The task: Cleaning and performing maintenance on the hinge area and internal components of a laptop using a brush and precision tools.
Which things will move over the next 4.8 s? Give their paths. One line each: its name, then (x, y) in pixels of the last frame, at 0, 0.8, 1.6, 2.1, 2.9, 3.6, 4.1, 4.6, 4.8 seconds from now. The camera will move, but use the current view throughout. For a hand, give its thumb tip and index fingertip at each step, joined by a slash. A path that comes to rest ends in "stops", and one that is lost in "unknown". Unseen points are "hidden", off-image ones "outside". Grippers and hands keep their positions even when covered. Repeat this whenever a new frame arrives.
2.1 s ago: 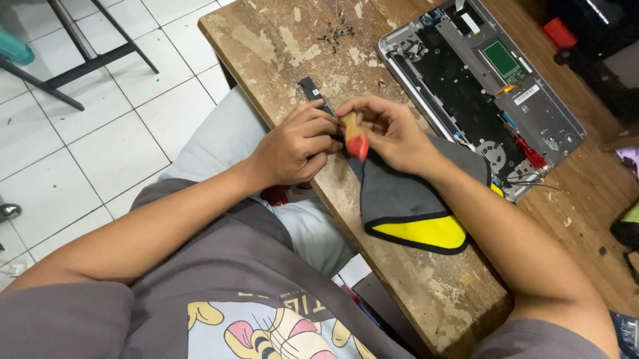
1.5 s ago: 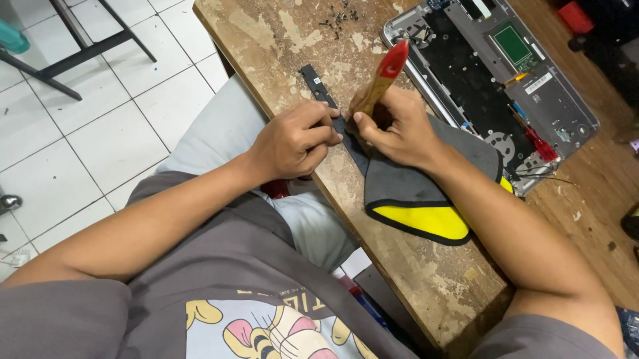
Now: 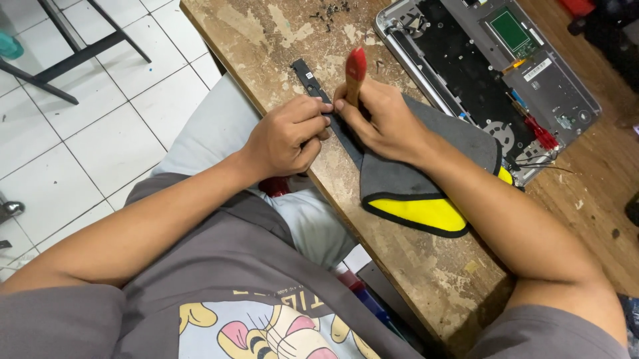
wooden brush with red-tipped handle: (353, 88) (354, 84) (359, 88) (353, 92) (356, 86) (355, 83) (369, 84) (381, 68) (385, 70)
left hand: (320, 128)/(320, 140) (318, 128)/(319, 139) (319, 128)/(321, 140) (320, 129)/(321, 140) (320, 129)/(322, 141) (318, 128)/(322, 139) (314, 128)/(323, 136) (312, 131)/(324, 121) (314, 131)/(323, 98)
right hand: (336, 105)/(336, 107) (336, 106)/(333, 107) (333, 108)/(337, 111) (335, 110)/(339, 114) (336, 113)/(337, 112) (331, 110)/(334, 107) (335, 107)/(337, 105) (348, 85)/(343, 95) (353, 82)/(349, 92)

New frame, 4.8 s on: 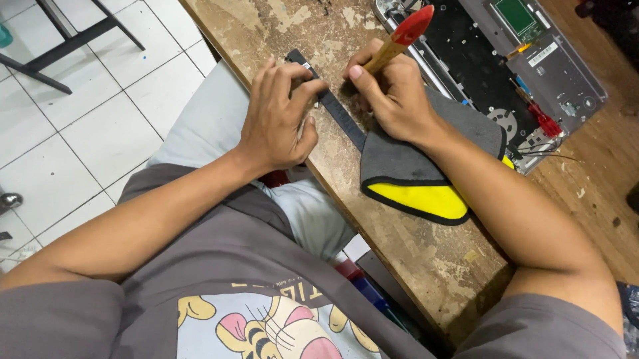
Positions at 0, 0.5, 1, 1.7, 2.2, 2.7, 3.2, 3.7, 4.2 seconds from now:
wooden brush with red-tipped handle: (385, 55) (366, 69) (365, 74) (368, 72) (364, 73) (365, 73) (362, 78) (362, 83) (365, 70)
right hand: (351, 69)/(348, 79) (344, 80)/(349, 86) (342, 86)/(347, 91) (341, 89)/(341, 84) (340, 92)/(341, 94) (341, 86)/(343, 91) (341, 95)/(343, 103) (347, 101)/(345, 111) (337, 92)/(331, 93)

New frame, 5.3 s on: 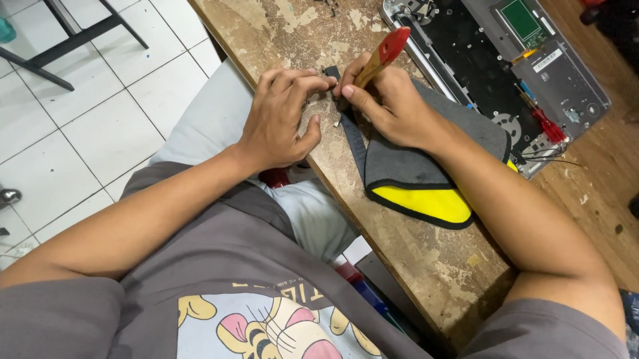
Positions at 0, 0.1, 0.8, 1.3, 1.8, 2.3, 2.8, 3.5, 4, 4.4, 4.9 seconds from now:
wooden brush with red-tipped handle: (370, 69) (371, 69) (368, 70) (364, 68) (372, 63) (376, 57) (375, 63) (375, 60) (377, 66) (375, 85) (381, 77)
left hand: (318, 119)/(326, 86) (318, 120)/(327, 84) (318, 121)/(327, 78) (318, 121)/(330, 79) (318, 121)/(333, 94) (320, 120)/(336, 97) (320, 119)/(335, 97) (319, 119)/(335, 98) stops
right hand: (343, 89)/(340, 91) (343, 89)/(340, 93) (342, 90)/(337, 88) (340, 89)/(344, 86) (341, 88)/(346, 88) (343, 81)/(347, 84) (346, 83)/(347, 86) (344, 83)/(344, 83) (343, 82)/(341, 72) (339, 88)/(338, 86) (348, 80)/(350, 79)

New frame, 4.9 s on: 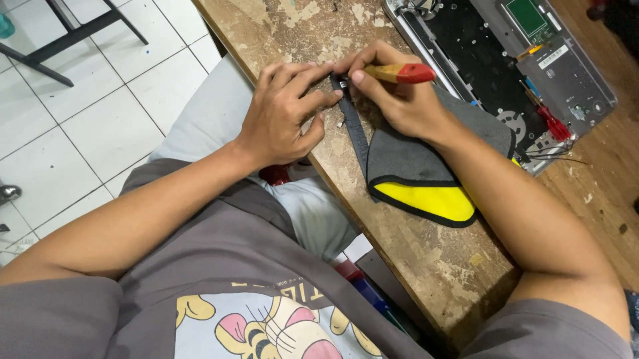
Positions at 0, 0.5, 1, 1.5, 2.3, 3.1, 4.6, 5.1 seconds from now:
wooden brush with red-tipped handle: (385, 74) (379, 80) (384, 69) (390, 59) (389, 66) (387, 64) (391, 57) (392, 64)
left hand: (322, 115)/(336, 98) (322, 115)/(334, 100) (322, 114)/(335, 99) (322, 115)/(337, 97) (321, 115)/(336, 97) (321, 116)/(336, 98) (323, 118)/(339, 82) (323, 117)/(339, 81)
right hand: (352, 76)/(354, 75) (344, 84)/(343, 83) (352, 73)/(354, 68) (356, 63)/(359, 60) (354, 67)/(356, 67) (351, 66)/(358, 72) (360, 60)/(368, 76) (359, 64)/(368, 75)

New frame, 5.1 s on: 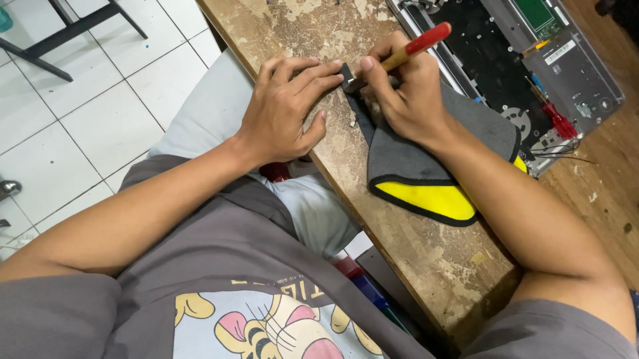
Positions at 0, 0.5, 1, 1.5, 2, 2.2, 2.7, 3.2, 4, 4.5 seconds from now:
wooden brush with red-tipped handle: (395, 59) (386, 64) (379, 65) (380, 59) (389, 62) (381, 57) (381, 54) (385, 54) (390, 57) (397, 47)
right hand: (361, 59)/(371, 71) (359, 66)/(367, 79) (354, 75)/(364, 88) (349, 76)/(362, 86) (351, 75)/(361, 82) (350, 74)/(362, 85) (349, 77)/(363, 88) (349, 73)/(364, 81) (345, 75)/(363, 74) (352, 59)/(364, 67)

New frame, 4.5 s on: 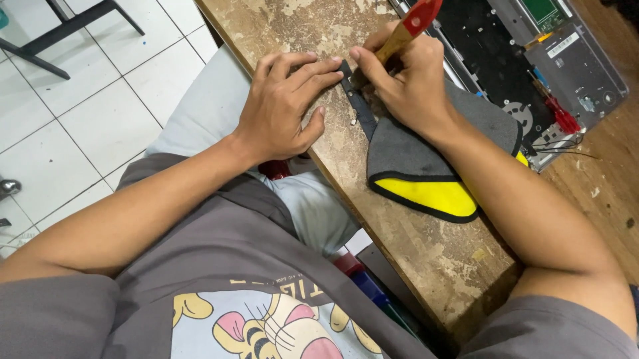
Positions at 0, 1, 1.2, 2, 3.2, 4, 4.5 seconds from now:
wooden brush with red-tipped handle: (396, 41) (397, 47) (397, 45) (388, 68) (396, 64) (393, 58) (387, 65)
long black plastic strip with white label: (366, 121) (371, 116) (372, 117) (372, 117) (365, 105) stops
right hand: (350, 54)/(362, 62) (353, 54)/(360, 57) (356, 48)/(365, 54) (346, 74)/(366, 89) (340, 79)/(360, 84) (343, 72)/(365, 83) (342, 78)/(363, 87)

